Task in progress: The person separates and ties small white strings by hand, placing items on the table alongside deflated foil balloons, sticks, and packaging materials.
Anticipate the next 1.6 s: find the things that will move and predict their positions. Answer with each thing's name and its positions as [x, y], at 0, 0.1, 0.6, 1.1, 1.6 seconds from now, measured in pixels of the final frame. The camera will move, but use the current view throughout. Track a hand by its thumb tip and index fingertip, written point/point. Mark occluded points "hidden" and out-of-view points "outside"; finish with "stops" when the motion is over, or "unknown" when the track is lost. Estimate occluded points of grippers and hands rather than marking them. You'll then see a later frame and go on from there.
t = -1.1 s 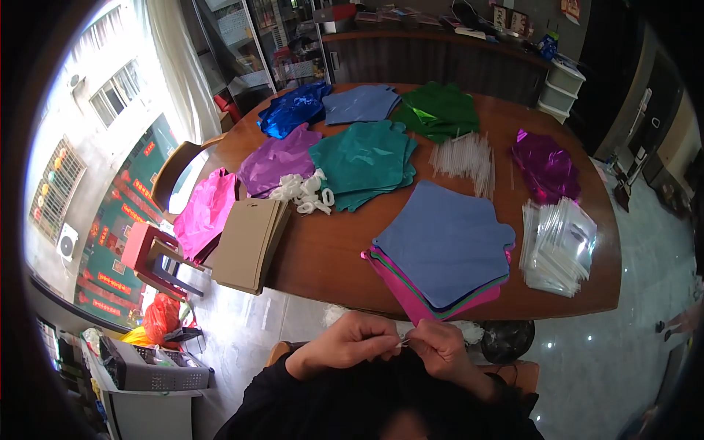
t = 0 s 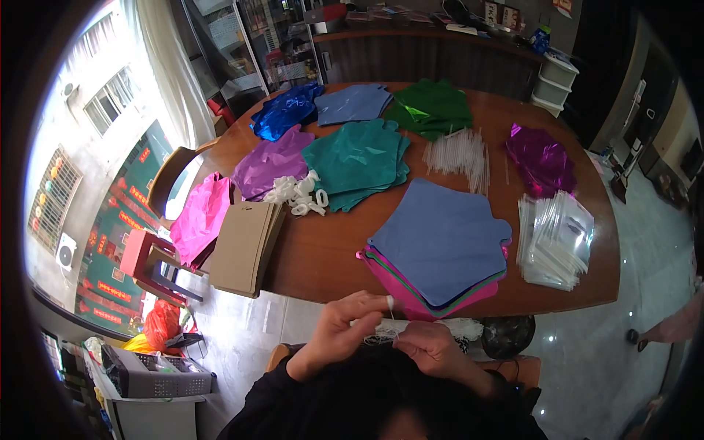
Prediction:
small white string: [392, 308] [397, 314] [370, 318] [401, 336] [398, 311]
left hand: [383, 316]/[389, 319] [387, 317]/[392, 319] [360, 323]/[369, 327] [381, 334]/[393, 327] [384, 327]/[392, 325]

